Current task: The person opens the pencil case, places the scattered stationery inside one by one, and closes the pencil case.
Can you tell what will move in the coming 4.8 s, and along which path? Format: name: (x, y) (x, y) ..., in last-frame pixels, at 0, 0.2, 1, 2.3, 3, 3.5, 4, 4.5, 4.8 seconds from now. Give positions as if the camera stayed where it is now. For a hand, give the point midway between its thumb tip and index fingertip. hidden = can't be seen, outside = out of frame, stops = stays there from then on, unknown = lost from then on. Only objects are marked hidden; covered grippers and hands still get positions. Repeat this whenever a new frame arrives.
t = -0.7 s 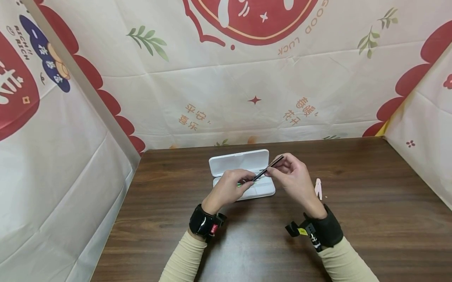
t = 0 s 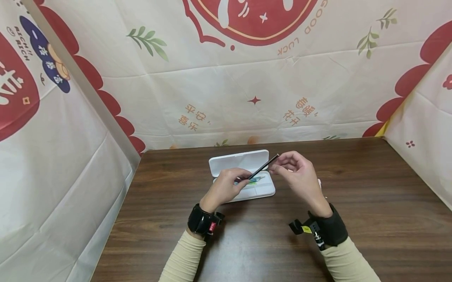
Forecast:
black pencil: (259, 170) (258, 169) (252, 170) (250, 175) (247, 182) stops
left hand: (258, 179) (257, 178) (253, 178) (248, 181) stops
right hand: (283, 163) (287, 161) (292, 161) (292, 162) (292, 162) (292, 162) (292, 163) (291, 165) (291, 168)

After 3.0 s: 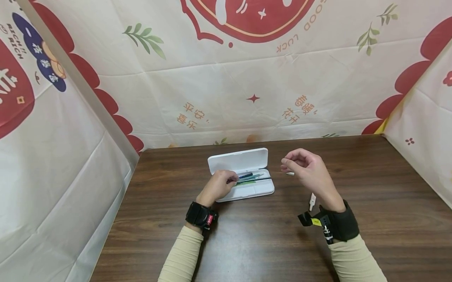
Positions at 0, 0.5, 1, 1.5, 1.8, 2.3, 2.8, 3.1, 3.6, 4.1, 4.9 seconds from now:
black pencil: (246, 181) (244, 181) (238, 185) stops
right hand: (291, 161) (291, 161) (291, 161) (291, 164) (290, 167) (304, 175) (314, 178) (321, 182) (328, 187) (327, 190) (322, 189)

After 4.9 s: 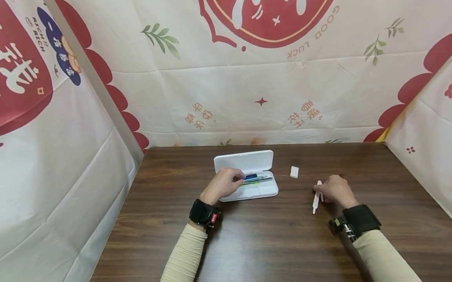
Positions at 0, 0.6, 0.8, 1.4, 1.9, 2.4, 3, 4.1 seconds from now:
pink drawing compass: (317, 197) (319, 199) (315, 196) (303, 189) (292, 186) (283, 182) (273, 181) (266, 175)
left hand: (252, 180) (253, 181) (253, 180) (255, 180) (260, 180) (264, 181) stops
right hand: (325, 192) (324, 192) (321, 188) (311, 178) (300, 174) (291, 171) (282, 169) (272, 169)

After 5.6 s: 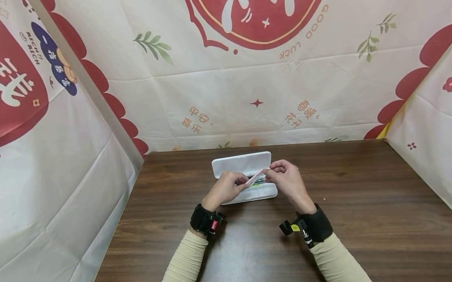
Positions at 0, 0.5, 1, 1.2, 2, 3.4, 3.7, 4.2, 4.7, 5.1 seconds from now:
pink drawing compass: (251, 180) (250, 183) (247, 187) (246, 188) (245, 191) stops
left hand: (257, 185) (254, 189) (251, 192) (250, 193) (248, 195) (249, 190) stops
right hand: (273, 170) (274, 169) (275, 169) (275, 169) (276, 169) (279, 167) (280, 167) (287, 169) (301, 167) (302, 167)

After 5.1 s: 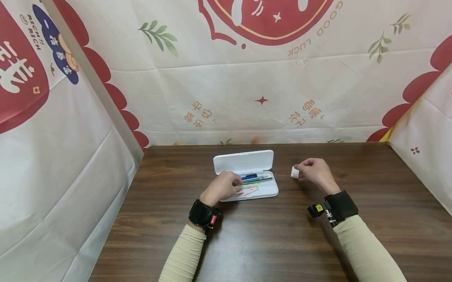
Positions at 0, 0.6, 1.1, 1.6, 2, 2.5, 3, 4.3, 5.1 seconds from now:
white eraser: (295, 172) (294, 173) (293, 172) (290, 173) (290, 173) (285, 171) (280, 171) (273, 177) (274, 178)
left hand: (250, 188) (250, 188) (249, 188) (250, 188) (251, 188) (254, 185) (257, 185) (268, 185) (280, 181)
right hand: (305, 167) (303, 169) (301, 170) (297, 172) (296, 172) (293, 171) (288, 172) (280, 178) (280, 180)

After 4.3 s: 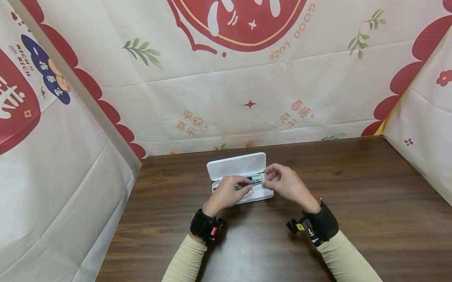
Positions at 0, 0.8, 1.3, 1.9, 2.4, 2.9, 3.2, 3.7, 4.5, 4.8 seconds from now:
white eraser: (264, 179) (264, 180) (268, 178) (271, 178) (267, 183) (267, 184) (267, 185) (268, 188) stops
left hand: (260, 187) (270, 182) (275, 180) (278, 180) (276, 185) (275, 187) (275, 188) stops
right hand: (271, 179) (271, 181) (274, 180) (279, 179) (285, 172) stops

